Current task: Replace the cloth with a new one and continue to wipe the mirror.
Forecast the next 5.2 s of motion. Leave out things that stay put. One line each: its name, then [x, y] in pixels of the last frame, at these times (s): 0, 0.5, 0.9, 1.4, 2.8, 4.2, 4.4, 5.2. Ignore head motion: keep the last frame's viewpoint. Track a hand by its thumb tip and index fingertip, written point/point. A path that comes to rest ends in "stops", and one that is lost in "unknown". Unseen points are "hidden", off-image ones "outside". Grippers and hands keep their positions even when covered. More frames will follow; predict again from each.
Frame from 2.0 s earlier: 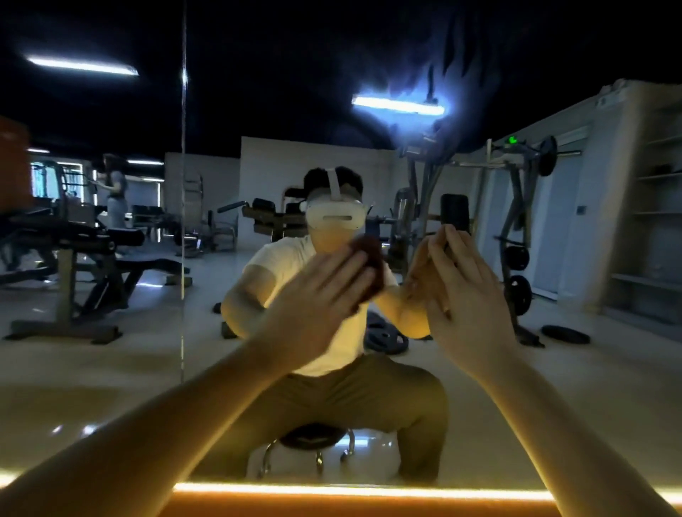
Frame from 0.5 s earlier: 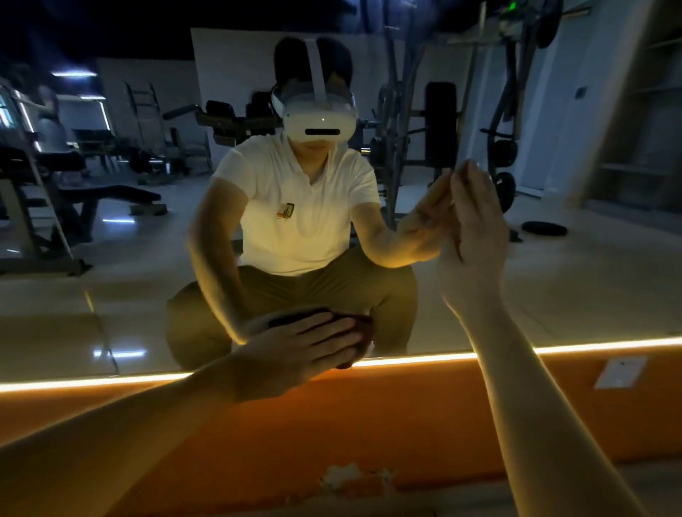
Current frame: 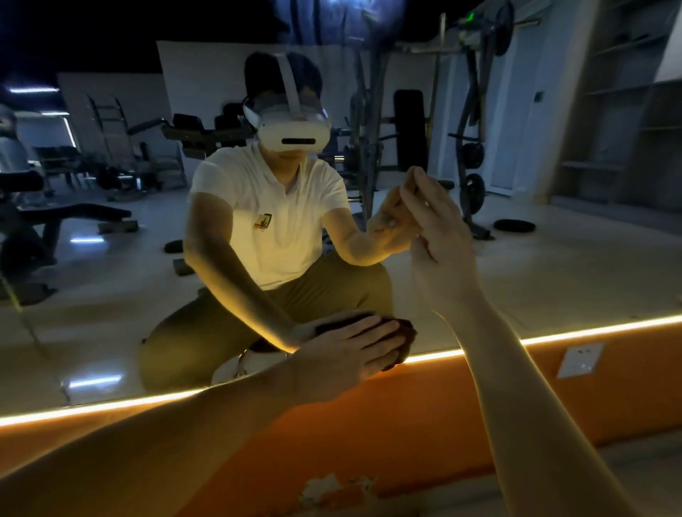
dark red cloth: hidden [291, 188] [320, 193] [302, 10] outside outside outside outside

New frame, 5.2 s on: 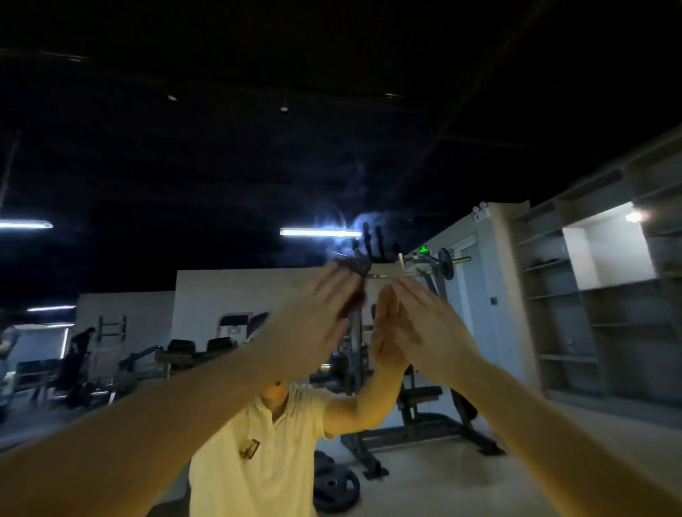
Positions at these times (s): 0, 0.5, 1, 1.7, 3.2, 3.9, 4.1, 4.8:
dark red cloth: [347, 288] [326, 167] [366, 235] [349, 175] [358, 241] [314, 286] [435, 321] [368, 382]
left hand: [350, 319]/[353, 279] [331, 173]/[326, 142] [352, 249]/[372, 219] [350, 187]/[352, 155] [382, 260]/[361, 224] [334, 297]/[302, 271] [445, 350]/[435, 311] [392, 410]/[365, 374]
right hand: [391, 321]/[392, 277] [426, 282]/[429, 251] [433, 248]/[434, 220] [437, 253]/[437, 224] [443, 276]/[448, 236] [457, 318]/[456, 278] [467, 356]/[462, 314] [458, 430]/[455, 384]

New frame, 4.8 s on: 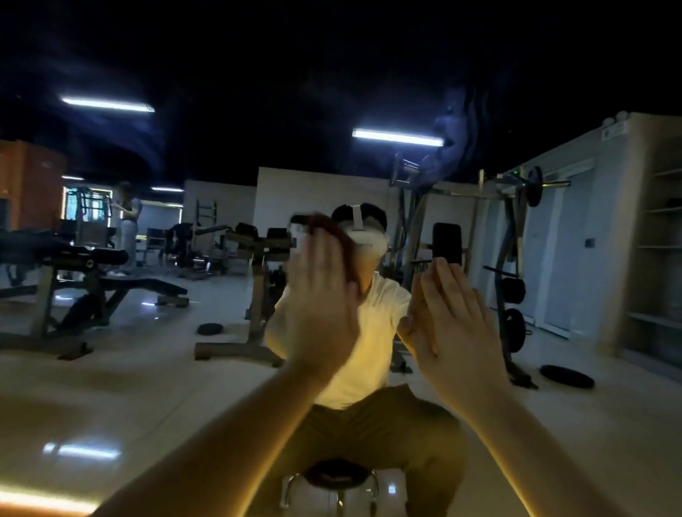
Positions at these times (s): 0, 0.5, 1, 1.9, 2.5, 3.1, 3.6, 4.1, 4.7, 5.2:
dark red cloth: [328, 250] [245, 342] [338, 414] [466, 483] [440, 330] [448, 195] [459, 61] [469, 67] [508, 13] [538, 36]
left hand: [348, 282]/[327, 243] [255, 362]/[229, 324] [337, 447]/[340, 407] outside/[481, 474] [440, 365]/[440, 320] [452, 226]/[446, 175] [463, 84]/[457, 27] [461, 96]/[477, 37] [511, 29]/outside [529, 63]/[553, 7]
right hand: [416, 317]/[429, 274] [421, 403]/[427, 349] [435, 429]/[436, 375] [549, 453]/[549, 399] [519, 404]/[521, 360] [520, 395]/[524, 352] [520, 236]/[530, 193] [580, 141]/[599, 102] [577, 149]/[603, 106] [585, 146]/[601, 107]

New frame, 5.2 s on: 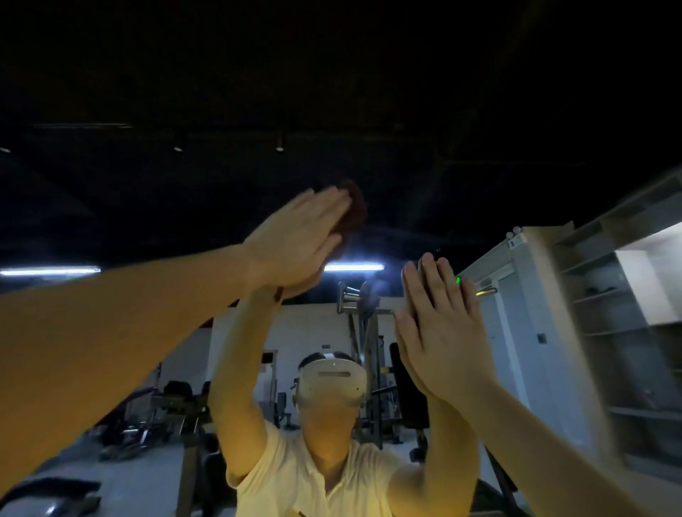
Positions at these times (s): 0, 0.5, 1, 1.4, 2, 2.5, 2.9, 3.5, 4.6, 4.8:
dark red cloth: [341, 216] [339, 284] [385, 263] [215, 263] [292, 315] [330, 371] [420, 335] [465, 345] [464, 271] [329, 219]
left hand: [339, 236]/[346, 195] [326, 306]/[343, 257] [392, 290]/[382, 244] [217, 283]/[209, 245] [304, 349]/[290, 294] [336, 418]/[346, 355] [406, 363]/[433, 316] [446, 374]/[478, 330] [457, 294]/[469, 252] [333, 234]/[325, 196]
right hand: [404, 303]/[414, 264] [401, 304]/[413, 266] [405, 307]/[416, 268] [405, 311]/[415, 270] [397, 310]/[414, 269] [432, 340]/[428, 293] [509, 335]/[506, 287] [505, 293]/[501, 264] [505, 298]/[502, 267] [500, 297]/[503, 269]

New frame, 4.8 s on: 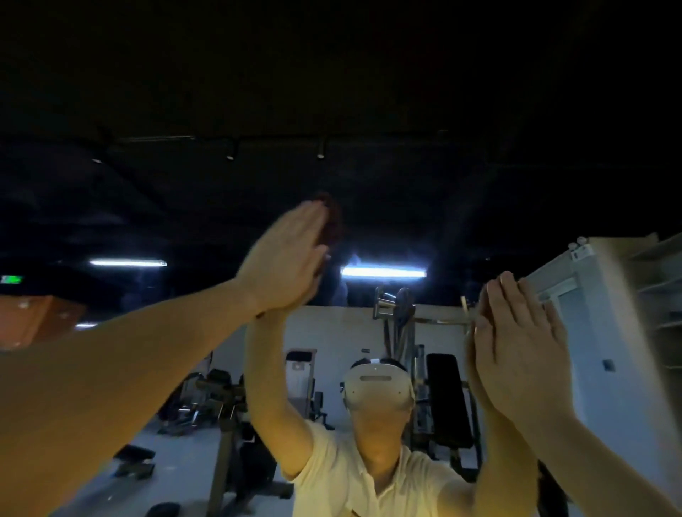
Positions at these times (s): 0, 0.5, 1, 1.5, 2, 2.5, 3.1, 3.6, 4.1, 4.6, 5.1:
dark red cloth: [319, 230] [452, 298] [321, 249] [316, 293] [487, 347] [270, 364] [293, 451] outside outside outside outside
left hand: [321, 245]/[317, 208] [468, 330]/[469, 282] [350, 254]/[319, 224] [331, 311]/[308, 272] [501, 389]/[491, 333] [301, 370]/[264, 342] [310, 477]/[284, 415] outside outside outside outside
right hand: [486, 317]/[498, 287] [485, 326]/[502, 288] [495, 334]/[496, 286] [501, 367]/[506, 307] [537, 436]/[522, 363] [507, 455]/[508, 392] outside/[508, 469] outside outside outside outside

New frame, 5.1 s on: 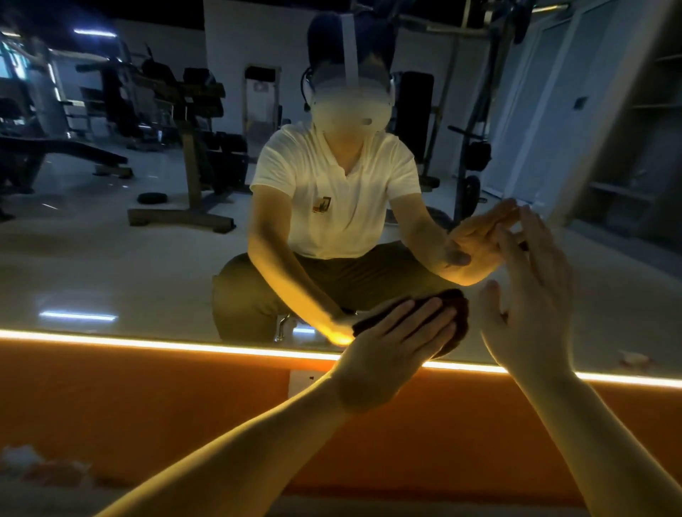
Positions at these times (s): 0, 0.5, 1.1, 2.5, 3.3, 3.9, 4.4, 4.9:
dark red cloth: [428, 324] [307, 300] [429, 259] outside outside outside outside outside
left hand: [409, 347]/[448, 320] [297, 330]/[315, 291] [418, 279]/[442, 237] outside [490, 20]/outside outside outside outside
right hand: [492, 278]/[506, 221] [500, 265]/[524, 211] [550, 244]/[587, 194] [547, 104]/[585, 36] outside outside outside outside

